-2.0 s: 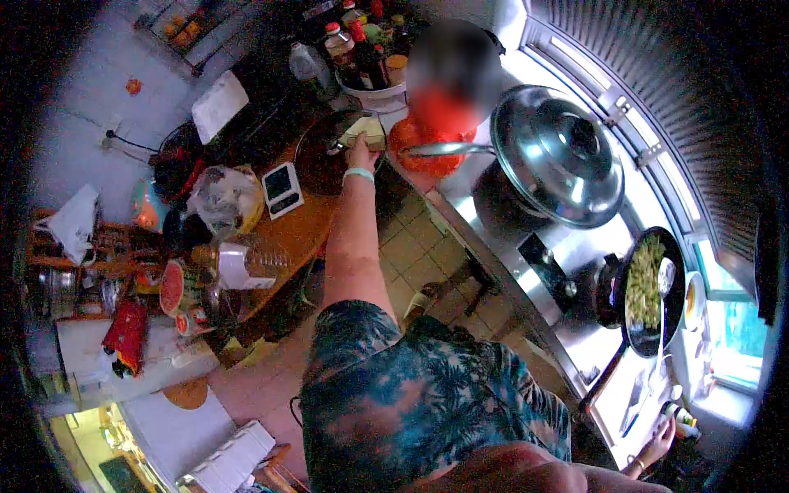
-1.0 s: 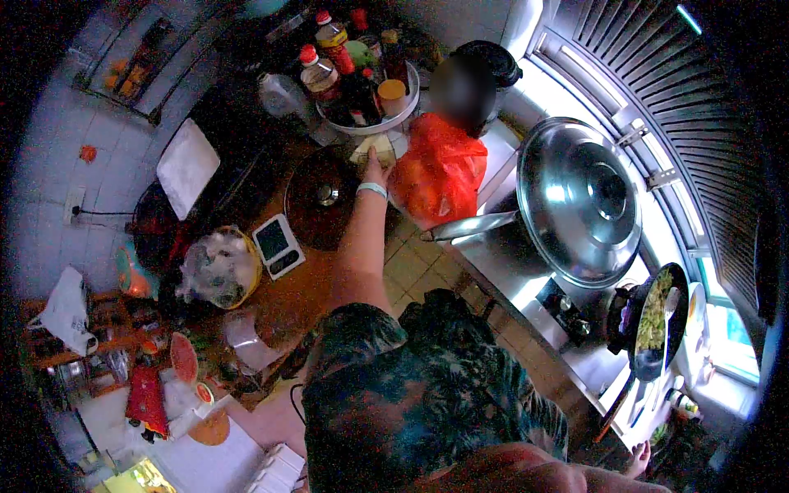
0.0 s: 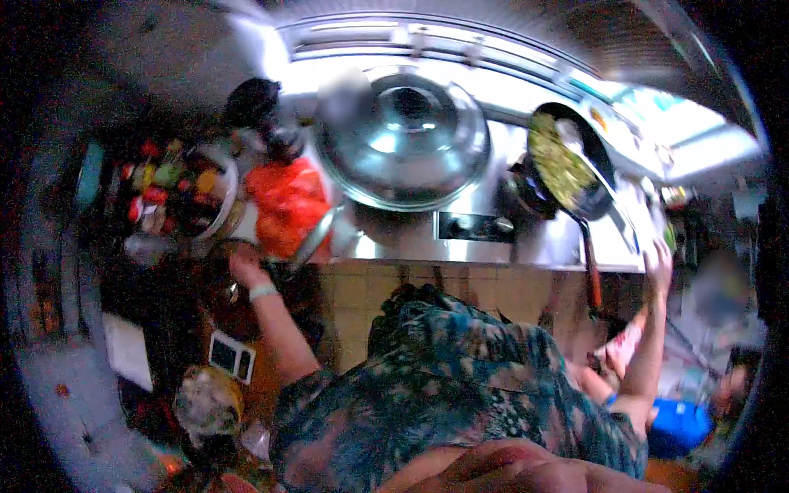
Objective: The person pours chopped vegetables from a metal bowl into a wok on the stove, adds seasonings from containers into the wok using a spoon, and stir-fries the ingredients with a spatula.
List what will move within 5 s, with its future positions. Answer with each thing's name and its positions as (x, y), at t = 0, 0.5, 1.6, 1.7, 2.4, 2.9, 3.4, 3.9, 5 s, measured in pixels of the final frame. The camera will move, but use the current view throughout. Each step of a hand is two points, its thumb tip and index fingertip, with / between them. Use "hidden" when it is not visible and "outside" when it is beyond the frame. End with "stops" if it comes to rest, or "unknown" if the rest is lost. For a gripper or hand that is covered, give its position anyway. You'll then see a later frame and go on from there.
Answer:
metal spatula: (589, 164) (581, 156) (589, 147) (609, 166) (605, 160) (547, 117) (629, 203) (618, 177) (588, 169)
left hand: (237, 268)/(243, 260) (493, 291)/(496, 287) (587, 270)/(584, 265) stops
right hand: (637, 235)/(649, 223) (617, 197)/(619, 193) (642, 171)/(639, 167) (655, 192)/(649, 183) (656, 174)/(649, 169) (600, 117)/(601, 115) (673, 225)/(665, 209) (660, 202)/(655, 196) (630, 183)/(629, 180)

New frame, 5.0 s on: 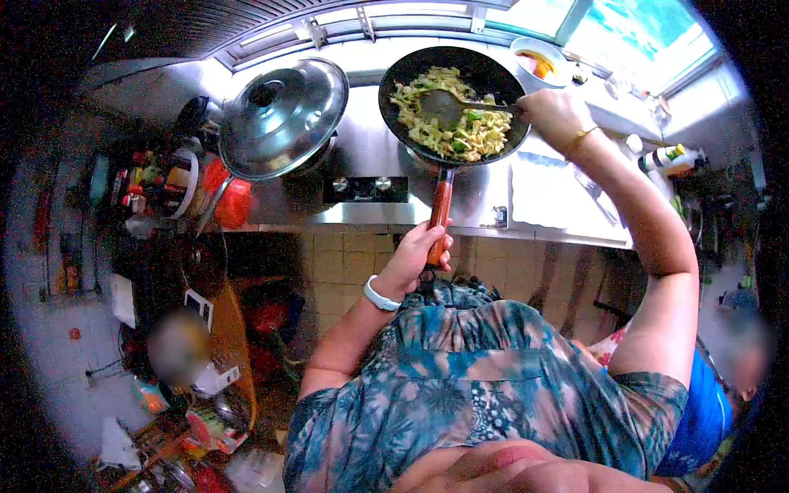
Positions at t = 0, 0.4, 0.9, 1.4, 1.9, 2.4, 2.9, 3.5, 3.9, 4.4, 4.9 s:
metal spatula: (473, 107) (483, 57) (511, 112) (508, 126) (517, 91) (476, 82) (478, 105) (473, 68) (501, 117) (491, 136) (524, 81)
right hand: (530, 114)/(532, 112) (523, 43)/(530, 42) (594, 137)/(568, 116) (575, 154)/(566, 140) (548, 73)/(553, 69) (525, 62)/(537, 56) (535, 89)/(543, 87) (522, 53)/(524, 49) (577, 148)/(557, 123) (556, 178)/(533, 152) (575, 87)/(578, 87)

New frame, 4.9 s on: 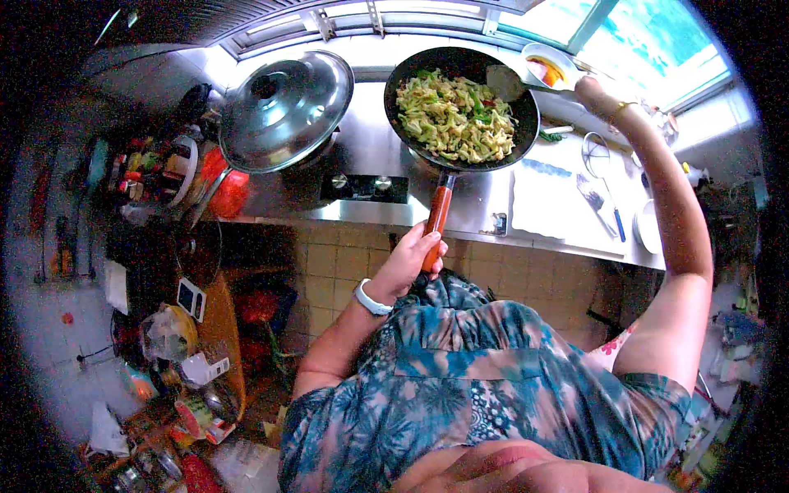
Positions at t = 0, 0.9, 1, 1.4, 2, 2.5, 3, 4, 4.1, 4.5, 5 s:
metal spatula: (534, 88) (499, 137) (504, 133) (527, 143) (518, 116) (496, 107) (485, 122) (490, 96) (500, 117) (531, 158) (554, 107)
right hand: (586, 98)/(588, 98) (574, 180)/(553, 157) (587, 168)/(567, 151) (594, 173)/(595, 171) (557, 129)/(564, 135) (561, 132)/(562, 137) (539, 141)/(538, 138) (561, 114)/(546, 99) (582, 144)/(555, 122) (592, 198)/(580, 178) (579, 93)/(579, 95)

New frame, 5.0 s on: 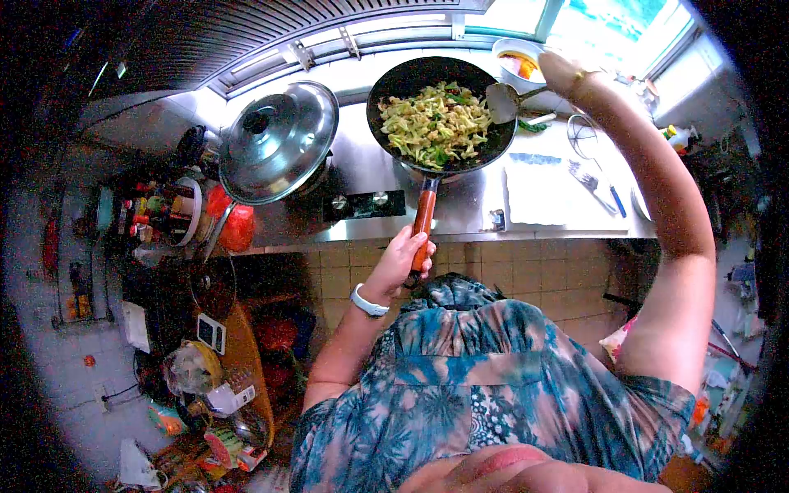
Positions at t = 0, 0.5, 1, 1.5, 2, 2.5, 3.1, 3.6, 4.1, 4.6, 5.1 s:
black wok with wooden handle: (441, 116) (439, 117) (460, 115) (448, 116) (440, 115) stops
metal spatula: (523, 96) (486, 92) (482, 116) (493, 106) (464, 117) (484, 104) (476, 114) (450, 110) (466, 86) (477, 139) (480, 129)
right hand: (543, 77)/(544, 79) (521, 80)/(526, 72) (519, 126)/(521, 127) (546, 117)/(540, 113) (528, 141)/(503, 128) (545, 153)/(528, 130) (527, 151)/(510, 136) (510, 132)/(491, 123) (520, 116)/(504, 102) (541, 170)/(523, 156) (544, 164)/(528, 148)

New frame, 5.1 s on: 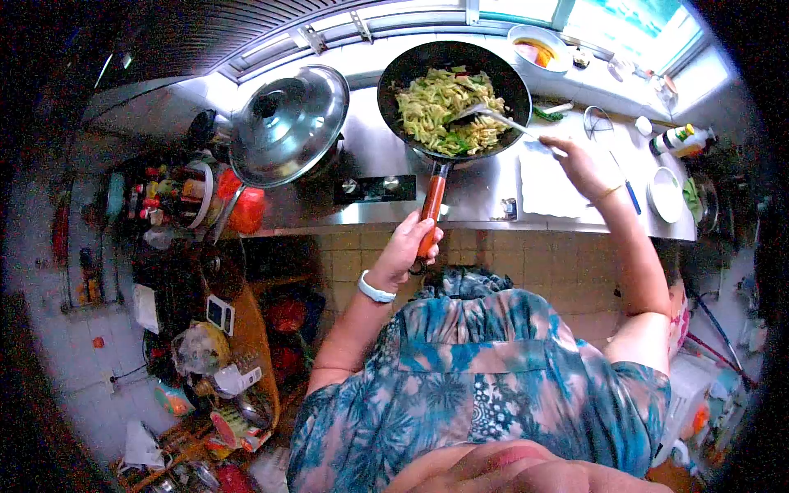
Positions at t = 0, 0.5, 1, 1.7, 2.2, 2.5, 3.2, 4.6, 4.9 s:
metal spatula: (496, 117) (496, 94) (454, 115) (483, 67) (506, 130) (498, 118) (493, 86) (493, 76) (473, 94)
right hand: (560, 156)/(544, 139) (536, 125)/(531, 115) (528, 165)/(510, 148) (535, 87)/(522, 76) (598, 170)/(563, 143) (562, 152)/(547, 134) (538, 80)/(532, 69) (555, 113)/(530, 100) (540, 124)/(512, 111)

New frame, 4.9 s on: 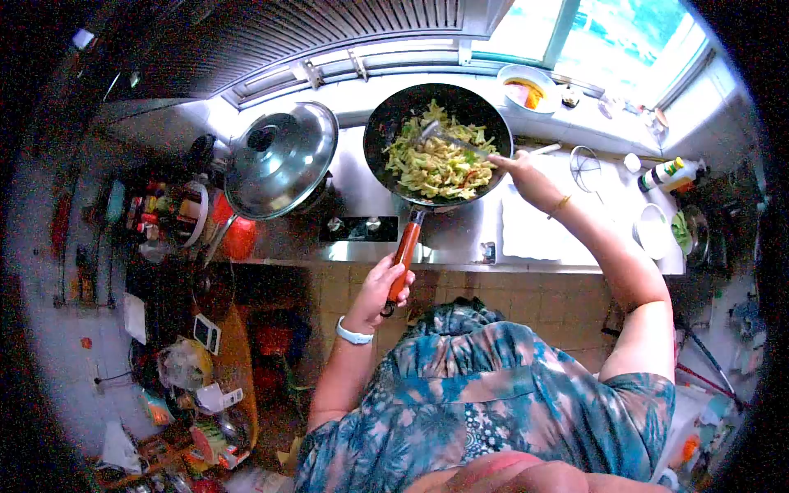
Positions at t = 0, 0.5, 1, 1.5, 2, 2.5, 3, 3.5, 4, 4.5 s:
black wok with wooden handle: (438, 145) (439, 147) (438, 149) (438, 148) (434, 150) (431, 151) (424, 157) (407, 165) (416, 156) (417, 155)
metal spatula: (454, 141) (466, 163) (482, 177) (495, 167) (507, 157) (495, 198) (502, 137) (468, 155) (434, 172) (465, 103)
left hand: (403, 265)/(410, 252) (403, 267)/(410, 254) (405, 266)/(413, 256) (405, 267)/(413, 262) (429, 271)/(438, 266) (431, 272)/(443, 260) (437, 277)/(417, 268) (427, 276)/(408, 272) (427, 277)/(423, 266) (425, 283)/(428, 268)
right hand: (518, 170)/(491, 158) (525, 196)/(502, 181) (537, 223)/(519, 201) (551, 225)/(540, 201) (544, 233)/(543, 208) (555, 248)/(543, 227) (554, 165)/(547, 150) (516, 178)/(505, 165) (503, 204)/(486, 185) (524, 104)/(507, 94)

